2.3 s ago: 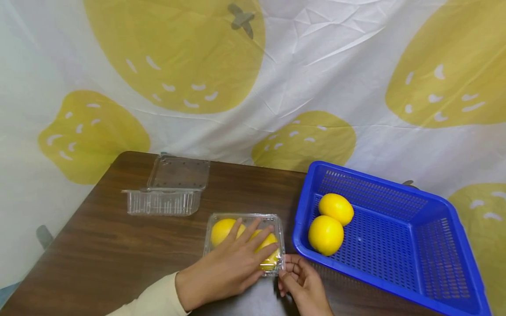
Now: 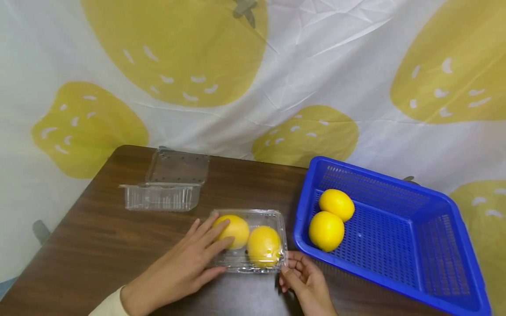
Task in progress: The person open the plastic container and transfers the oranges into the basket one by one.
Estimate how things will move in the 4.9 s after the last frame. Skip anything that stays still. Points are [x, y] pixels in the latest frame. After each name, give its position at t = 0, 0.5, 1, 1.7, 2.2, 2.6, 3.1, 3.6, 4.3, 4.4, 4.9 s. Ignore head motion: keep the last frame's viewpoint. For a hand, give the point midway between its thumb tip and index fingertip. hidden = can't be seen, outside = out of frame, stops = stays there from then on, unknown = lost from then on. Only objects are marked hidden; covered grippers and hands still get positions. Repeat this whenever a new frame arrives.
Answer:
left hand: [234, 249] [231, 248] [230, 249] [229, 248] [228, 248] [228, 249] [229, 247] [228, 242] [223, 238] [223, 238] [225, 233]

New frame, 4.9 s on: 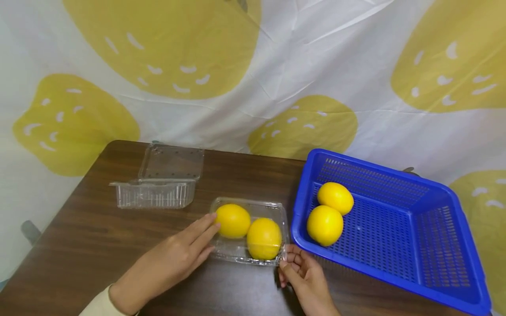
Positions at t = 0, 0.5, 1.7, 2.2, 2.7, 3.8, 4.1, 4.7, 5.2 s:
left hand: [221, 231] [214, 219] [213, 214] [219, 221] [222, 227] [222, 233] stops
right hand: [283, 249] [282, 250] [282, 251] [282, 251] [282, 251] [282, 251] [286, 250] [277, 260] [270, 256]

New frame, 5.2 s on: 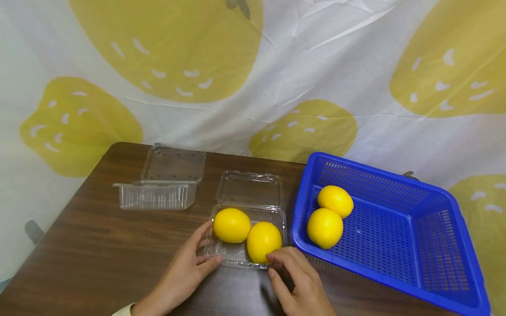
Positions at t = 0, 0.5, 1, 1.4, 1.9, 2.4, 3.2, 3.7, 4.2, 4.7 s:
right hand: [270, 257] [264, 255] [259, 248] [254, 243] [248, 240] [243, 236] [237, 229] [235, 225] stops

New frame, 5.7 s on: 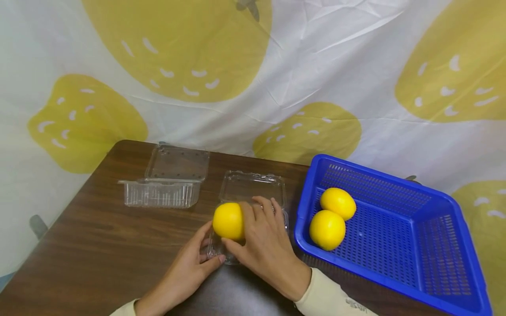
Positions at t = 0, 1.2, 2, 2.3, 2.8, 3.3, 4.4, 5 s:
yellow-orange citrus fruit: [231, 221] [249, 214] [270, 209] [278, 202] [295, 192] [314, 184] [356, 186] [371, 191]
right hand: [236, 220] [255, 213] [275, 209] [282, 203] [298, 194] [315, 185] [356, 187] [368, 194]

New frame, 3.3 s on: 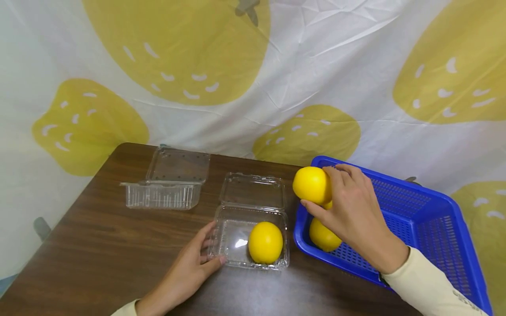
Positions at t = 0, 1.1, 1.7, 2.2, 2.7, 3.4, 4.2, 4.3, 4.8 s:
yellow-orange citrus fruit: [312, 185] [355, 187] [370, 191] [373, 199] [372, 204] [377, 210] stops
right hand: [314, 186] [355, 188] [368, 195] [371, 199] [370, 204] [365, 190] [338, 191] [333, 193] [308, 202]

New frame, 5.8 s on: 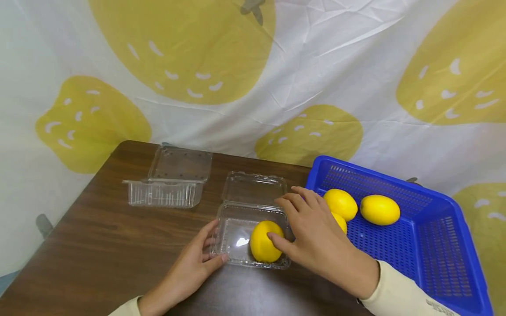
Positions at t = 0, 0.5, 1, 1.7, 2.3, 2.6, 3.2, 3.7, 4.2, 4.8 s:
yellow-orange citrus fruit: [267, 241] [267, 241] [266, 241] [266, 237] [265, 234] [263, 233] [260, 231] [271, 227] [290, 215] [312, 215]
right hand: [275, 215] [264, 224] [263, 233] [262, 232] [261, 231] [259, 229] [257, 227] [268, 222] [287, 211] [308, 211]

